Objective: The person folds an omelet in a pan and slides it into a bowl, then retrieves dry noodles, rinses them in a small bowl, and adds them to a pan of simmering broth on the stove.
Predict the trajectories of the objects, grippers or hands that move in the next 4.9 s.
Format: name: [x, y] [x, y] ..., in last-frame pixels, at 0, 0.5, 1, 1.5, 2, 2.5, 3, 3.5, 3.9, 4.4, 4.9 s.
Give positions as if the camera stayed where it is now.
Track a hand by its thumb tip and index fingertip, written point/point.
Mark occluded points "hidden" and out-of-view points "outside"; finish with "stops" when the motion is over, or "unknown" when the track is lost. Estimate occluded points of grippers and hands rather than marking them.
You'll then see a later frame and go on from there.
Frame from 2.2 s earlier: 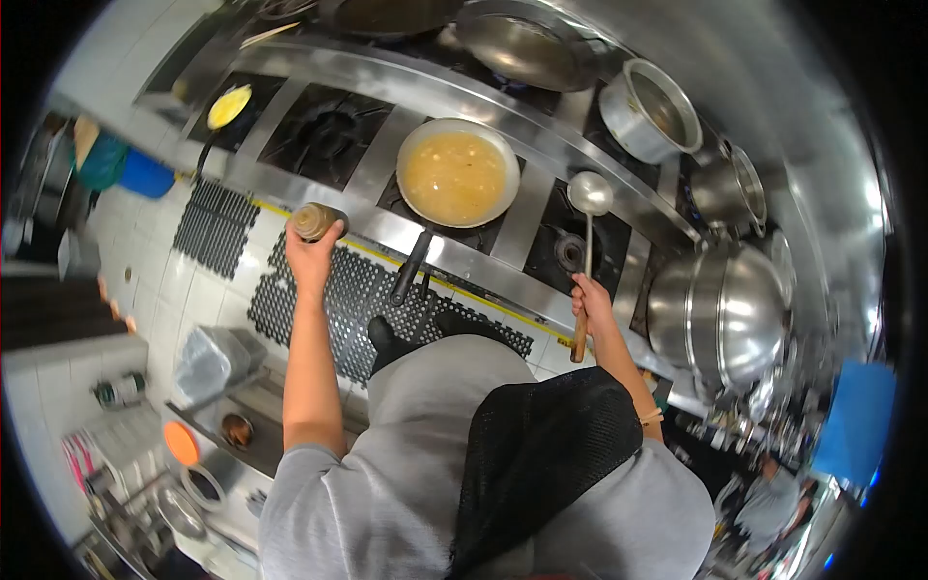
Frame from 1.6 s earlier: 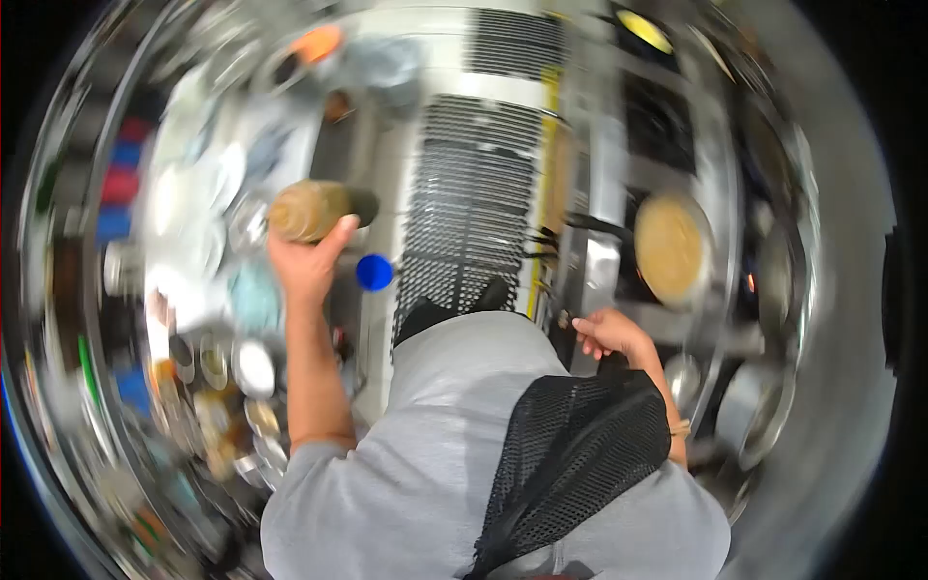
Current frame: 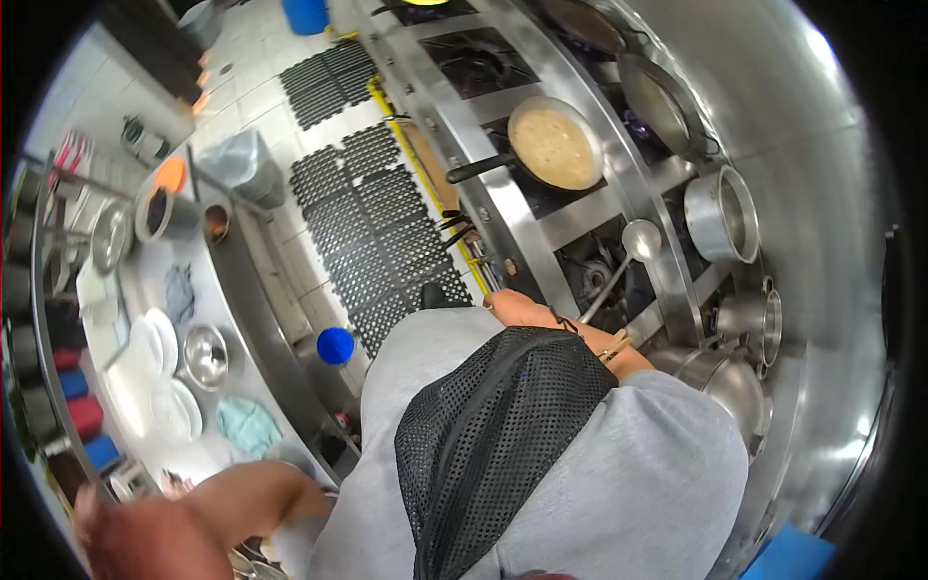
steel ladle with wooden handle: [621, 270] [621, 270] [621, 270] [621, 270] [621, 270] [621, 270] [623, 271] [627, 259] [603, 176] [557, 181] [543, 173]
small steel bowl: [206, 355] [206, 355] [206, 355] [206, 355] [206, 355] [206, 355] [206, 355] [206, 355] [206, 355] [208, 354] [285, 181]

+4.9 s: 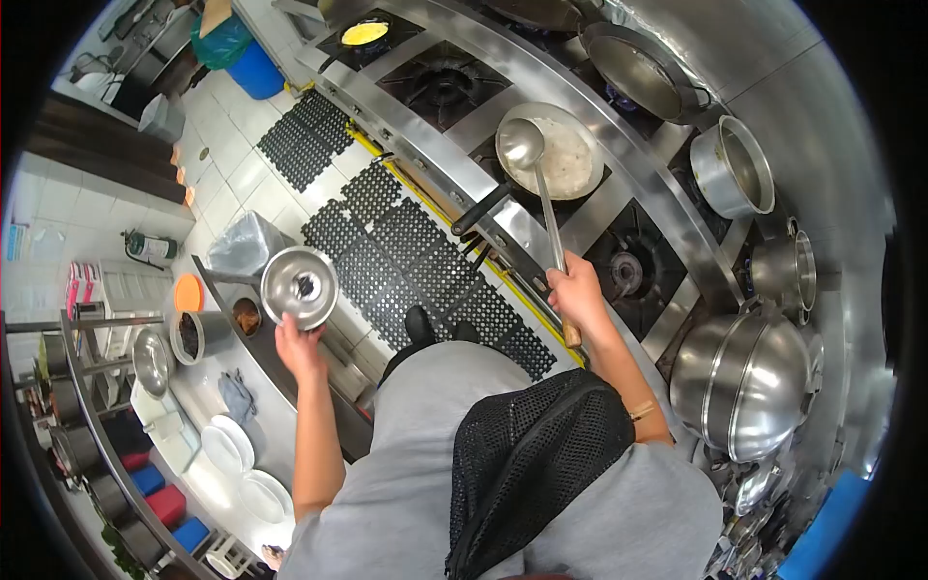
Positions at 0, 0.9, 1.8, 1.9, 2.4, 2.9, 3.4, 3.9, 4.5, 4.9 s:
steel ladle with wooden handle: [544, 197] [530, 192] [537, 184] [535, 184] [544, 173] [574, 171] [583, 176] [586, 175] [587, 202] [607, 222]
small steel bowl: [299, 287] [381, 177] [357, 208] [356, 207] [347, 209] [350, 206] [360, 205] [342, 218] [328, 254] [330, 294]
left hand: [285, 314]/[294, 311] [354, 191]/[363, 199] [336, 223]/[345, 230] [335, 223]/[344, 230] [328, 224]/[335, 232] [332, 222]/[339, 228] [340, 221]/[348, 227] [326, 238]/[338, 239] [318, 276]/[326, 275] [321, 316]/[329, 312]
right hand: [554, 273]/[547, 267] [531, 275]/[529, 268] [536, 268]/[538, 253] [534, 265]/[534, 254] [537, 250]/[549, 231] [561, 250]/[574, 231] [569, 254]/[577, 237] [569, 254]/[570, 245] [583, 269]/[578, 252] [590, 279]/[586, 271]

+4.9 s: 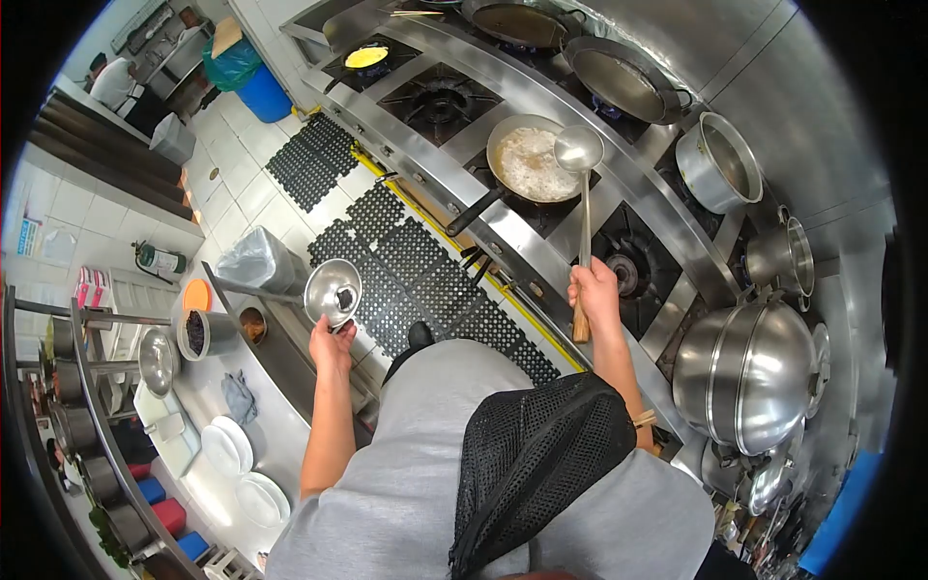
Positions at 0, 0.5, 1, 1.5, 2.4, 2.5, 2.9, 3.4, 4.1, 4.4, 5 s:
steel ladle with wooden handle: [586, 206] [585, 191] [557, 204] [574, 180] [634, 260] [634, 258] [636, 250] [645, 240] stops
small steel bowl: [332, 291] [322, 308] [279, 381] [265, 402] [261, 409] stops
wire mesh strainer with metal handle: hidden outside outside outside outside outside outside outside [471, 6] outside [202, 220]
left hand: [323, 314]/[331, 312] [313, 331]/[319, 329] [283, 400]/[289, 394] [275, 416]/[281, 410] [352, 319]/[355, 332] [351, 301]/[354, 314] [302, 213]/[306, 222] [250, 172]/[252, 177] [251, 196]/[250, 205] [247, 193]/[247, 199] [265, 296]/[276, 298]
right hand: [577, 267]/[573, 260] [586, 255]/[590, 243] [565, 243]/[565, 249] [575, 264]/[574, 248] [610, 284]/[609, 277] [602, 285]/[602, 279] [586, 239]/[603, 244] outside outside outside [229, 183]/[234, 180]

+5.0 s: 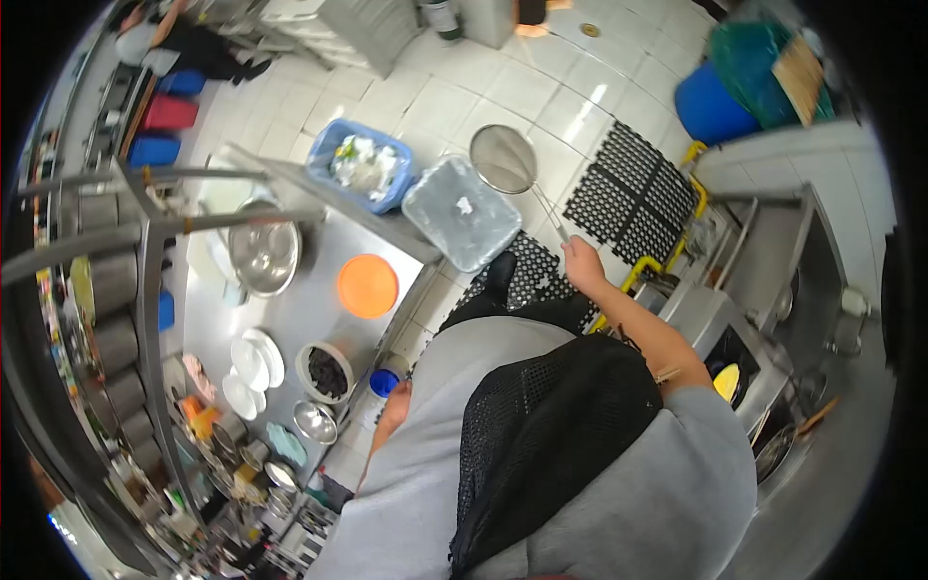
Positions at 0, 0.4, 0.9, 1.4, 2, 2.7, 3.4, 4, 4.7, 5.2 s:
wire mesh strainer with metal handle: [503, 158] [458, 211] [599, 167] [728, 548] [698, 526] [706, 547] [757, 498] [764, 464] stops
left hand: [415, 384]/[419, 388] [416, 417]/[419, 419] [435, 319]/[437, 318] outside outside outside [723, 447]/[720, 435] [647, 425]/[642, 419] [596, 435]/[592, 427] [527, 478]/[527, 469]
right hand: [564, 246]/[569, 248] [530, 248]/[531, 247] [649, 323]/[639, 325] [681, 569]/[677, 566] [667, 557]/[666, 552] [671, 561]/[675, 560] [725, 512]/[728, 509] [759, 420]/[751, 411] [563, 519]/[564, 513] [476, 565]/[472, 563]

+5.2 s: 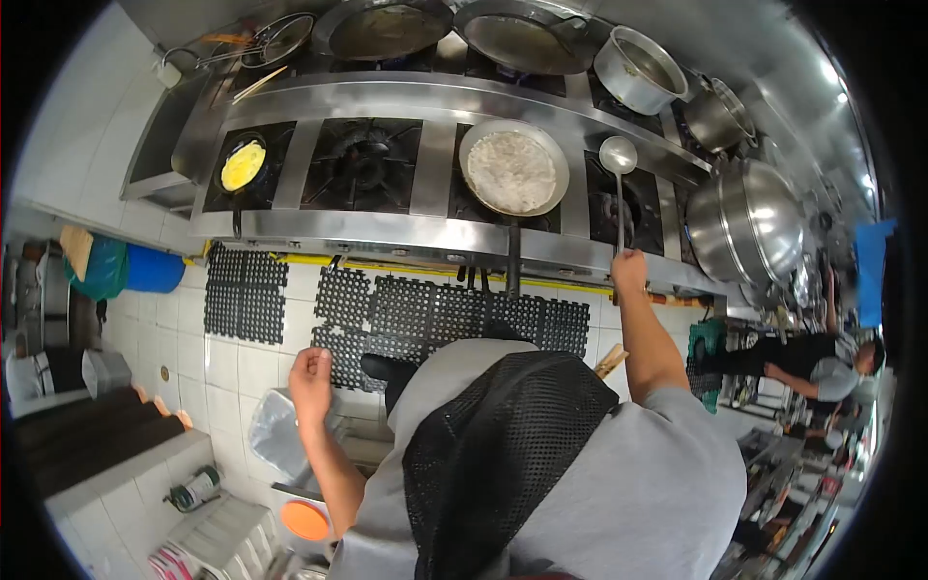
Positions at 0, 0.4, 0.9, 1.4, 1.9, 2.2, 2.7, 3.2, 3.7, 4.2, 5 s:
small black frying pan: [244, 165] [244, 165] [244, 165] [244, 165] [238, 163] [204, 105] [151, 135] [119, 104] [129, 130] [138, 145] [134, 138]
yellow omelet: [242, 165] [242, 165] [242, 165] [242, 165] [237, 165] [205, 107] [146, 139] [114, 100] [129, 135] stops
left hand: [328, 354]/[328, 356] [460, 406]/[460, 410] [449, 450]/[455, 449] [331, 422]/[335, 424] [261, 415]/[266, 418] [229, 392]/[235, 395] [147, 363]/[153, 366] [131, 339]/[136, 342] [151, 359]/[154, 363] [137, 343]/[142, 344] [149, 344]/[156, 348]
right hand: [620, 252]/[625, 256] [637, 232]/[639, 238] [517, 209]/[518, 217] [284, 282]/[292, 288] [221, 205]/[225, 215] [173, 156]/[175, 167] [131, 175]/[133, 183] [95, 152]/[97, 159] [106, 163]/[106, 172] [113, 178]/[114, 189] [110, 170]/[111, 177]

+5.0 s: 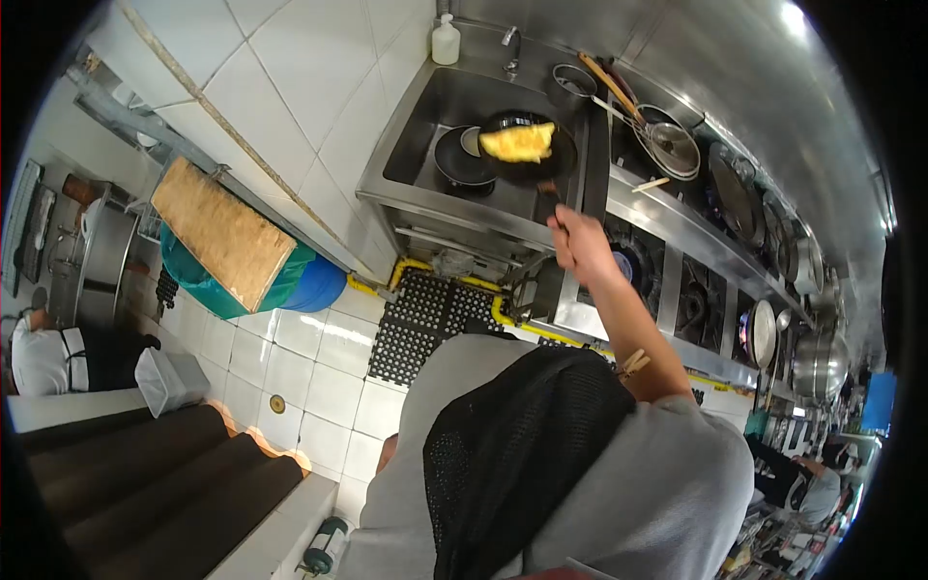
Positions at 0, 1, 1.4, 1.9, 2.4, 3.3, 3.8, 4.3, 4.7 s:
small black frying pan: [525, 146] [505, 129] [531, 132] [651, 235] [632, 268] stops
yellow omelet: [518, 142] [502, 131] [539, 123] [642, 227] [627, 260] stops
left hand: [404, 429]/[402, 430] [396, 428]/[399, 438] [399, 427]/[400, 430] [393, 404]/[395, 411] [448, 409]/[445, 414] [524, 450]/[519, 454] [540, 424]/[535, 426] [598, 450]/[596, 456] [650, 441]/[646, 448]
right hand: [558, 203]/[554, 217] [556, 199]/[550, 216] [578, 204]/[572, 221] [654, 310]/[644, 321] [632, 320]/[624, 330] [676, 326]/[672, 337] [691, 440]/[690, 445] [717, 432]/[714, 436] [718, 467]/[717, 473]

